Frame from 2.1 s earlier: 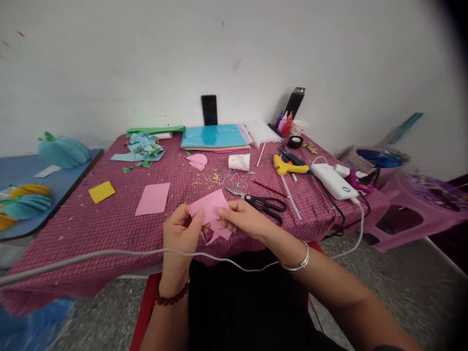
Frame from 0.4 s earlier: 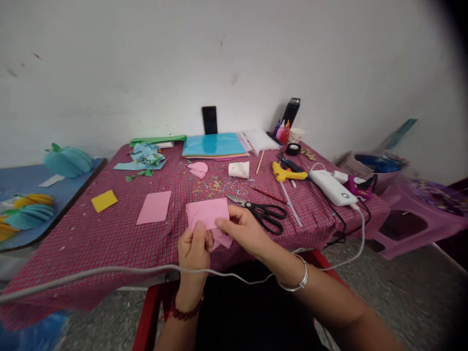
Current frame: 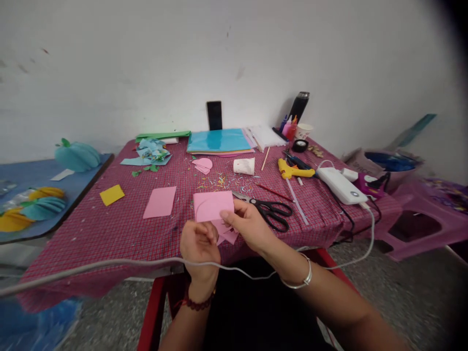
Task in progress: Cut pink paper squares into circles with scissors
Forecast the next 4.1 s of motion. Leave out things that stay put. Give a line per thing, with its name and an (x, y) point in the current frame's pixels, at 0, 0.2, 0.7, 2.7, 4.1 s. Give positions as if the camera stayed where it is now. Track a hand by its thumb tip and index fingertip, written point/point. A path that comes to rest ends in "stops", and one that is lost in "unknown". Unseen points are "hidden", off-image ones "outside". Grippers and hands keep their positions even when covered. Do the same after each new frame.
pink paper piece: (213, 206) (215, 206) (216, 205) (207, 210) (193, 189)
black-handled scissors: (266, 209) (266, 209) (266, 209) (266, 209) (257, 223)
left hand: (188, 225)/(207, 234) (198, 222)/(203, 227) (196, 220)/(202, 227) unknown
right hand: (219, 213)/(223, 216) (221, 213)/(226, 217) (221, 214)/(225, 218) (216, 218)/(223, 223) (262, 246)/(250, 217)

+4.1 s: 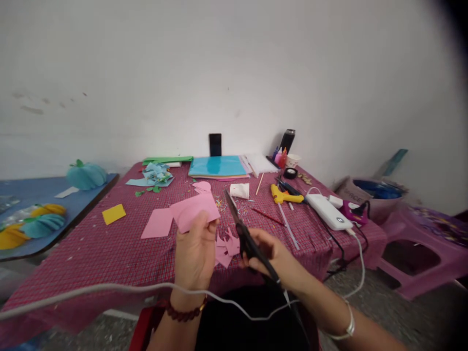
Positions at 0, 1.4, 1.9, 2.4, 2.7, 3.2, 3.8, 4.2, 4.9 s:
black-handled scissors: (249, 244) (231, 251) (232, 253) (236, 254) (237, 256) (240, 254) stops
left hand: (206, 211)/(199, 211) (215, 225)/(212, 220) (211, 217)/(208, 219) (210, 218)/(205, 221) (211, 219)/(205, 224) (213, 218)/(207, 223) stops
right hand: (251, 265)/(242, 238) (230, 267)/(216, 243) (232, 268)/(218, 245) (234, 267)/(220, 245) (234, 268)/(221, 243) (240, 268)/(227, 255) (237, 264)/(225, 247) (235, 263)/(222, 242) (236, 262)/(231, 260)

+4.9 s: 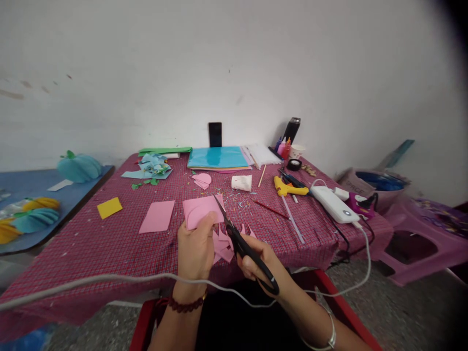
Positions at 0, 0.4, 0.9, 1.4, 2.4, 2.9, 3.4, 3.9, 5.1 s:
pink paper piece: (203, 211) (204, 209) (207, 207) (209, 203) (208, 204) (204, 207) (210, 219) (209, 220) (206, 229)
black-handled scissors: (245, 249) (247, 248) (251, 249) (256, 249) (259, 252) (258, 253) (253, 252) (255, 252) (257, 248)
left hand: (216, 212)/(212, 219) (217, 213)/(213, 218) (220, 212)/(213, 215) (224, 211)/(216, 212) (222, 214)/(215, 214) (217, 218)/(211, 220) (222, 233)/(223, 232) (221, 235)/(221, 234) (215, 245)/(215, 243)
right hand: (242, 261)/(235, 258) (246, 261)/(230, 246) (252, 262)/(243, 261) (257, 264)/(239, 248) (263, 271)/(256, 273) (265, 272)/(241, 257) (260, 269)/(242, 261) (259, 268)/(243, 263) (259, 269)/(240, 244)

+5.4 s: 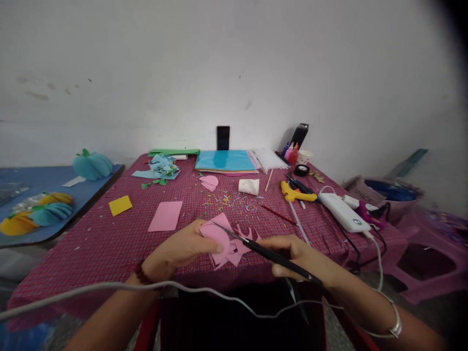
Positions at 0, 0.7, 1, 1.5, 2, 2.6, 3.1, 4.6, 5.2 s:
pink paper piece: (216, 234) (224, 239) (233, 246) (240, 227) (239, 227) (221, 224) (214, 220) (233, 237) (232, 237)
black-handled scissors: (268, 253) (260, 224) (285, 229) (285, 229) (285, 229) (265, 227) (272, 252) (265, 252) (263, 252)
left hand: (223, 250)/(228, 246) (234, 248)/(231, 252) (245, 257)/(238, 260) (244, 228)/(241, 231) (241, 221)/(237, 226) (221, 213)/(217, 220) (213, 211)/(208, 213) (238, 222)/(229, 232) (237, 222)/(230, 230)
right hand: (269, 276)/(249, 251) (267, 241)/(259, 235) (244, 252)/(249, 252) (245, 230)/(251, 234) (241, 229)/(248, 234) (279, 239)/(266, 226) (277, 279)/(261, 243) (267, 271)/(243, 243) (259, 272)/(244, 243)

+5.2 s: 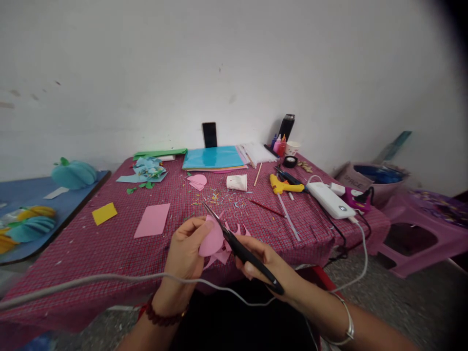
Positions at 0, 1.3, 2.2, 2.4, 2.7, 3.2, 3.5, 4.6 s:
pink paper piece: (212, 238) (212, 236) (209, 238) (209, 237) (197, 234) (208, 240) (210, 241) (206, 244)
black-handled scissors: (242, 251) (245, 252) (251, 254) (251, 253) (258, 247) (249, 250) (251, 251) (250, 254)
left hand: (216, 222)/(211, 231) (215, 222)/(209, 229) (214, 223)/(209, 231) (215, 224)/(208, 232) (204, 221)/(197, 229) (217, 224)/(209, 234) (218, 225)/(210, 233) (215, 231)/(205, 239)
right hand: (239, 271)/(228, 242) (254, 269)/(237, 264) (252, 267)/(235, 251) (252, 269)/(236, 254) (260, 262)/(242, 241) (254, 267)/(235, 254) (254, 267)/(237, 254) (250, 270)/(235, 256)

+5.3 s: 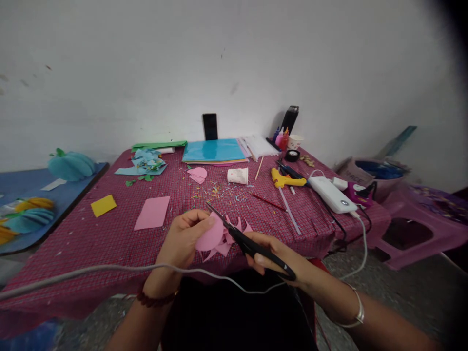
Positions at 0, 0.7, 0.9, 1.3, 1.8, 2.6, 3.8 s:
right hand: (256, 261)/(242, 256) (258, 259)/(251, 261) (257, 260)/(250, 260) (256, 261)/(239, 247) (258, 265)/(242, 252) (258, 267)/(239, 250) (253, 265)/(238, 249)

